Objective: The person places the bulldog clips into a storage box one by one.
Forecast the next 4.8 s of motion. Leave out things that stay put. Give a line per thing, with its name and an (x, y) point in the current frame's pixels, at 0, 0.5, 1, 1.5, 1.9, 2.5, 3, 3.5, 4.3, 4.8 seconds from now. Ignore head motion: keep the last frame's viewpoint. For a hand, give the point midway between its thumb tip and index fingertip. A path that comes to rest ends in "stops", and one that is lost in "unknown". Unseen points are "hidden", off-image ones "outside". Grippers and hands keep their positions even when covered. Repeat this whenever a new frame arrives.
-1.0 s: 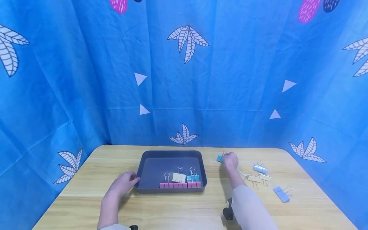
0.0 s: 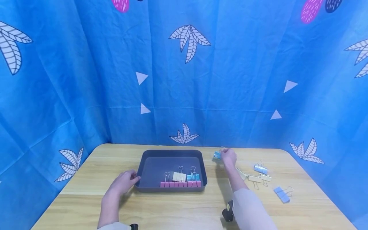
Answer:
teal bulldog clip: (217, 155) (215, 154) (212, 154) (208, 154) (203, 153) (195, 151) (189, 152) (181, 156) (172, 164) (170, 168)
right hand: (220, 153) (218, 152) (215, 152) (210, 151) (205, 150) (197, 149) (191, 150) (182, 154) (173, 162) (171, 166)

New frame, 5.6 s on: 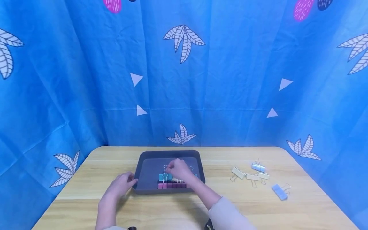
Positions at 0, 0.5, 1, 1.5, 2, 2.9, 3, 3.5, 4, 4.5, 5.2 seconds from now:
pale yellow bulldog clip: (238, 172) (238, 172) (238, 172) (238, 172) (238, 172) (238, 173) (238, 173) (238, 173) (236, 176) (237, 177) (235, 180)
right hand: (164, 172) (163, 173) (163, 173) (167, 166) (183, 154) (216, 151) (221, 151) (240, 171) (237, 177) stops

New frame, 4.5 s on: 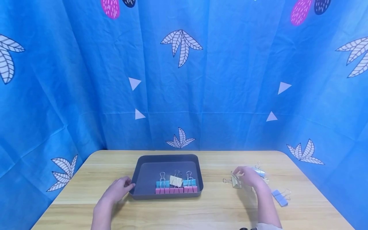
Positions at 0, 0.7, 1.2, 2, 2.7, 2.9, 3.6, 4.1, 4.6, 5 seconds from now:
pale yellow bulldog clip: (235, 182) (234, 185) (234, 184) (235, 182) (233, 177) (231, 175) (222, 173) (216, 169) (207, 165) (199, 164)
right hand: (235, 178) (235, 181) (234, 181) (234, 178) (232, 173) (231, 170) (222, 169) (217, 165) (208, 161) (200, 158)

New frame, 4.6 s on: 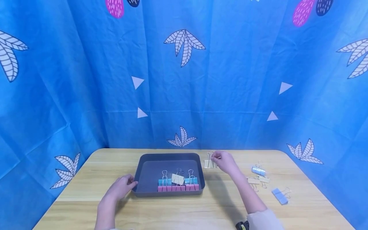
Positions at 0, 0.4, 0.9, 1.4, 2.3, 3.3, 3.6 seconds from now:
pale yellow bulldog clip: (209, 164) (201, 162) (195, 163) (191, 166) (191, 174) stops
right hand: (210, 160) (201, 157) (195, 159) (190, 162) (192, 170) (197, 164) (209, 164)

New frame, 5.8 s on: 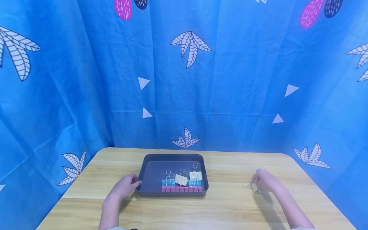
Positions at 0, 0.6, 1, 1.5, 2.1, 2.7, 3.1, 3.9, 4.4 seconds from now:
pale yellow bulldog clip: hidden (251, 186) (252, 185) (250, 183) (248, 180) (244, 177) (238, 173) (227, 171) (222, 170)

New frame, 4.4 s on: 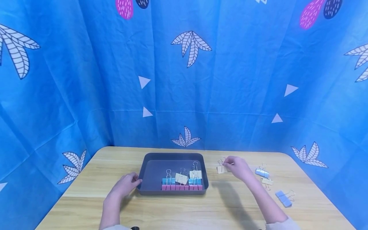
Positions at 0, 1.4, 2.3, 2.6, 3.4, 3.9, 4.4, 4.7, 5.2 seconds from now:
pale yellow bulldog clip: (222, 169) (205, 166) (193, 164) (190, 163) (184, 163) (183, 170) stops
right hand: (222, 165) (205, 163) (192, 162) (189, 160) (182, 161) (182, 168) (183, 170) (185, 169) (184, 167)

